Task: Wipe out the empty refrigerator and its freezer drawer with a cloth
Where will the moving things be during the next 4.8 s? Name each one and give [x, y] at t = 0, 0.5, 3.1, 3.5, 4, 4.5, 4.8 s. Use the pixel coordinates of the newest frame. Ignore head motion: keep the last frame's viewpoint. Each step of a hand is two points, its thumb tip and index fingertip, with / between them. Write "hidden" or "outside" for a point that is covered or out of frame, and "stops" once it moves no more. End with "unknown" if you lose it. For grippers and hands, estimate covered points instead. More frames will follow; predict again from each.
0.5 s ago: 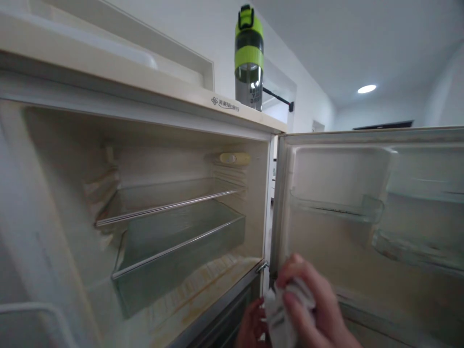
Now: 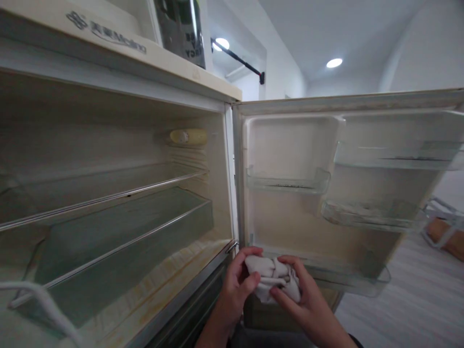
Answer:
white cloth: [273, 277] [276, 293] [268, 223] [267, 211] [336, 239] [283, 235] [256, 226]
left hand: [260, 273]/[258, 256] [271, 284]/[269, 278] [277, 277]/[271, 260] stops
right hand: [277, 289]/[280, 266] [292, 291]/[291, 288] [261, 219]/[263, 201] [273, 214]/[277, 195] [349, 245]/[352, 230] [283, 230]/[280, 223] [263, 234]/[253, 228]

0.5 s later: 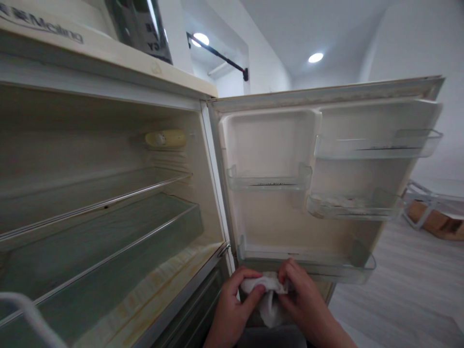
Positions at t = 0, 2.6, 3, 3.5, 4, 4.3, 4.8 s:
white cloth: [267, 295] [257, 224] [255, 211] [325, 232] [273, 234] [246, 226] [317, 246]
left hand: [261, 286]/[260, 280] [270, 277]/[262, 260] [267, 277]/[265, 259] [267, 278]/[264, 258] [269, 277]/[265, 258] [267, 276]/[264, 258] [265, 277]/[262, 260]
right hand: [283, 290]/[282, 287] [249, 219]/[250, 201] [262, 213]/[264, 194] [337, 237]/[339, 222] [273, 228]/[269, 221] [254, 234]/[243, 229] [329, 253]/[321, 258]

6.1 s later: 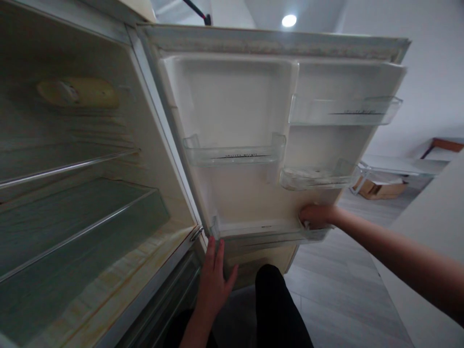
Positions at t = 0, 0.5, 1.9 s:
white cloth: [310, 224] [218, 245] [227, 244]
left hand: [233, 262]/[222, 240] [218, 297]/[208, 280] [234, 290]/[227, 282]
right hand: [310, 226]/[301, 228] [217, 256]/[215, 236] [228, 244]/[228, 232]

